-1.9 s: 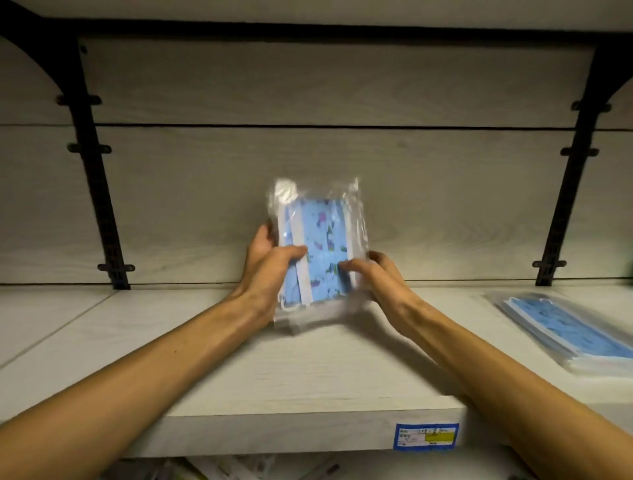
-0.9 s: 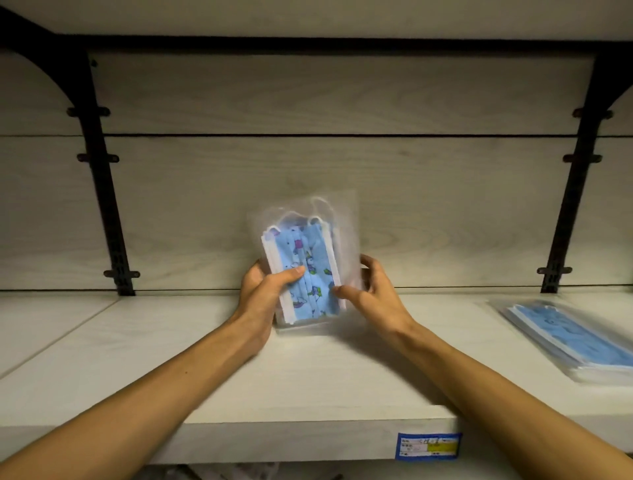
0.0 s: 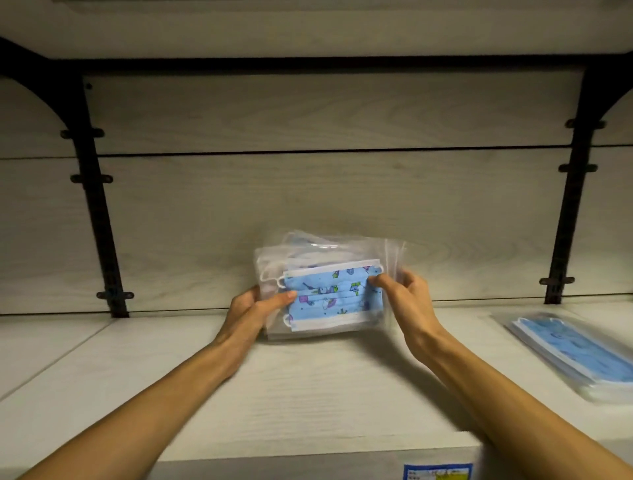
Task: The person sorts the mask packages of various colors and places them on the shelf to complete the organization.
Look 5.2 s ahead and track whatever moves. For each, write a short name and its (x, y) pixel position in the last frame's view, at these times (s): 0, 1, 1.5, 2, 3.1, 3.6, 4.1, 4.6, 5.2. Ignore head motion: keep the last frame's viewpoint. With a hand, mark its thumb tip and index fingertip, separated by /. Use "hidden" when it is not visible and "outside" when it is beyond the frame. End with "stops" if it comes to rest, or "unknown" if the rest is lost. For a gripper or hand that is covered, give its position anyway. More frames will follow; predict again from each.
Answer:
stack of blue patterned mask packages: (331, 292) (327, 309) (329, 307) (329, 306) (329, 303) (342, 273) (344, 287) (342, 277) (328, 327)
left hand: (294, 296)/(294, 289) (298, 319)/(283, 291) (297, 315)/(285, 285) (290, 328)/(279, 296) (298, 320)/(284, 309) (323, 244)/(304, 210) (331, 263)/(314, 257) (318, 267)/(308, 259) (316, 295)/(303, 296)
right hand: (373, 281)/(370, 275) (362, 303)/(367, 284) (364, 299)/(367, 283) (366, 304)/(365, 285) (365, 304)/(368, 290) (362, 288)/(361, 278) (363, 313)/(371, 282) (372, 294)/(373, 277) (360, 347)/(360, 339)

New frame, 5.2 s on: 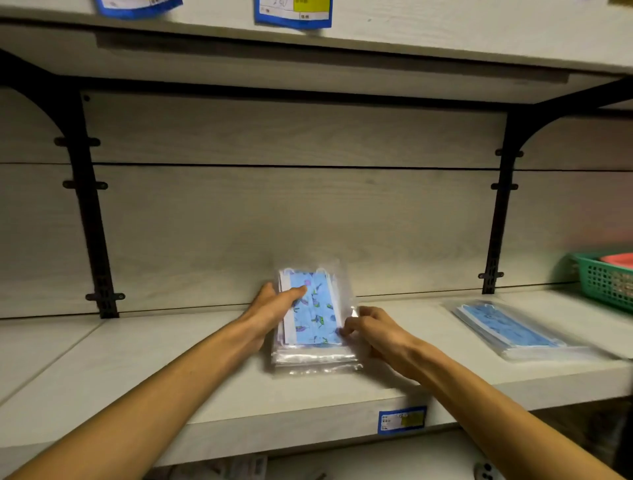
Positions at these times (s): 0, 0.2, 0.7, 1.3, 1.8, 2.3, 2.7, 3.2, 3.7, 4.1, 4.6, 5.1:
stack of blue patterned mask packages: (315, 317) (318, 333) (319, 277) (324, 295) (326, 293) (327, 288) (330, 337) (333, 346) (332, 341) (332, 337) (333, 337) (329, 333)
left hand: (305, 290)/(293, 292) (309, 312)/(311, 318) (303, 309)/(284, 286) (314, 328)/(300, 302) (312, 327)/(302, 303) (308, 329)/(310, 310) (323, 341)/(309, 339) (320, 391)/(306, 342) (324, 378)/(300, 323) (327, 364)/(301, 327) (327, 359)/(305, 335) (310, 324)/(296, 325)
right hand: (341, 332)/(340, 326) (337, 332)/(348, 328) (338, 320)/(340, 297) (336, 329)/(348, 303) (344, 328)/(342, 312) (344, 327)/(344, 312) (348, 333)/(362, 332) (357, 385)/(367, 349) (350, 377)/(368, 330) (353, 365)/(361, 320) (349, 332)/(361, 326) (359, 328)/(370, 326)

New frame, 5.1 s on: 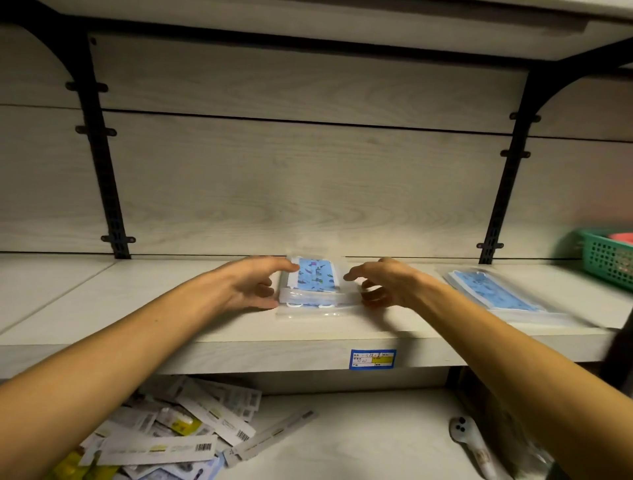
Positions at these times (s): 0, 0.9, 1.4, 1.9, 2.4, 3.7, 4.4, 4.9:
stack of blue patterned mask packages: (316, 282) (312, 254) (299, 221) (305, 272) (302, 277) (312, 268) (399, 223) (424, 289)
left hand: (298, 272)/(287, 273) (302, 259)/(300, 251) (291, 239)/(301, 223) (274, 290)/(266, 266) (281, 283)/(261, 249) (283, 274)/(273, 250) (381, 242)/(357, 241) (415, 287)/(392, 284)
right hand: (345, 279)/(357, 280) (329, 279)/(331, 257) (320, 263)/(328, 256) (347, 283)/(347, 264) (343, 284)/(344, 256) (355, 270)/(362, 246) (404, 243)/(411, 238) (425, 282)/(439, 281)

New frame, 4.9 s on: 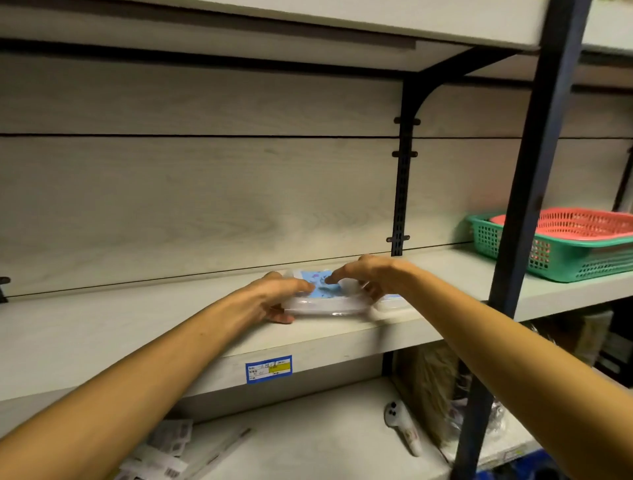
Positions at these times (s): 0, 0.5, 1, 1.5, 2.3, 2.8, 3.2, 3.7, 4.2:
stack of blue patterned mask packages: (322, 290) (324, 292) (322, 292) (321, 292) (311, 293) (312, 296) (301, 303) (301, 303) hidden
left hand: (315, 289)/(298, 289) (317, 326)/(301, 299) (322, 321)/(296, 293) (318, 288)/(294, 268) (304, 307)/(293, 285) (303, 304)/(283, 288) (262, 300)/(244, 274) outside outside
right hand: (326, 283)/(345, 280) (337, 323)/(343, 297) (340, 320)/(336, 284) (328, 279)/(330, 268) (317, 291)/(315, 278) (319, 296)/(327, 293) (302, 284)/(301, 261) outside outside

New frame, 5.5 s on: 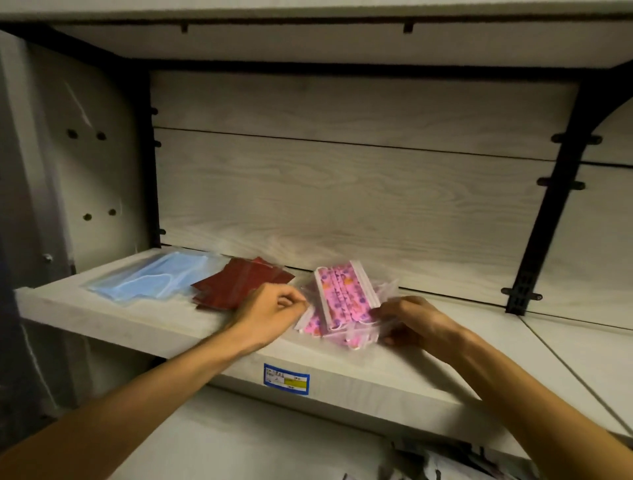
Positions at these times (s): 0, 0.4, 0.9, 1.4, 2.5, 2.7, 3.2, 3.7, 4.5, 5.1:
bunch of pink patterned mask packages: (344, 300) (370, 285) (365, 283) (366, 298) (376, 310) (384, 301) (381, 297) (385, 299) (434, 275) (417, 305)
left hand: (304, 307)/(310, 308) (334, 290)/(306, 272) (362, 280)/(350, 269) (357, 293)/(354, 279) (363, 294)/(359, 283) (355, 295)/(356, 282) (353, 299)/(346, 270) (357, 288)/(347, 270) (343, 288)/(320, 296) (342, 251)/(347, 266)
right hand: (370, 317)/(369, 319) (405, 310)/(399, 306) (398, 310)/(406, 303) (421, 304)/(417, 308) (400, 308)/(406, 309) (430, 306)/(428, 303) (422, 302)/(422, 312) (421, 306)/(419, 312) (451, 292)/(448, 294) (439, 300)/(445, 307)

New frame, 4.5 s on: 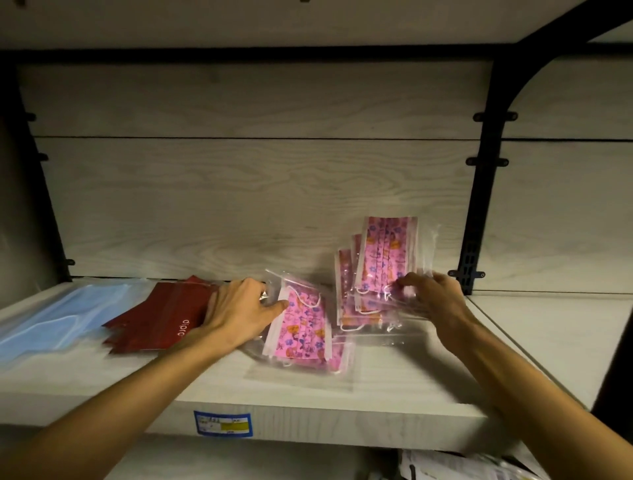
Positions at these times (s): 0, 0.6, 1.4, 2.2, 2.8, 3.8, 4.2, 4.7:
bunch of pink patterned mask packages: (381, 269) (366, 305) (320, 290) (367, 287) (355, 305) (398, 304) (404, 290) (371, 308)
pink patterned mask package: (331, 356) (331, 356) (331, 356) (331, 356) (331, 356) (307, 338) (273, 320) (302, 320)
left hand: (287, 298)/(261, 312) (280, 259)/(288, 273) (273, 211)/(320, 258) (307, 328)/(301, 304) (317, 304)/(307, 330) (275, 333)/(280, 295) (243, 299)/(256, 279) (296, 282)/(309, 253)
right hand: (399, 285)/(396, 288) (387, 297)/(394, 302) (354, 265)/(342, 248) (384, 306)/(383, 309) (373, 302)/(366, 311) (420, 298)/(424, 305) (428, 284)/(426, 287) (394, 304)/(393, 312)

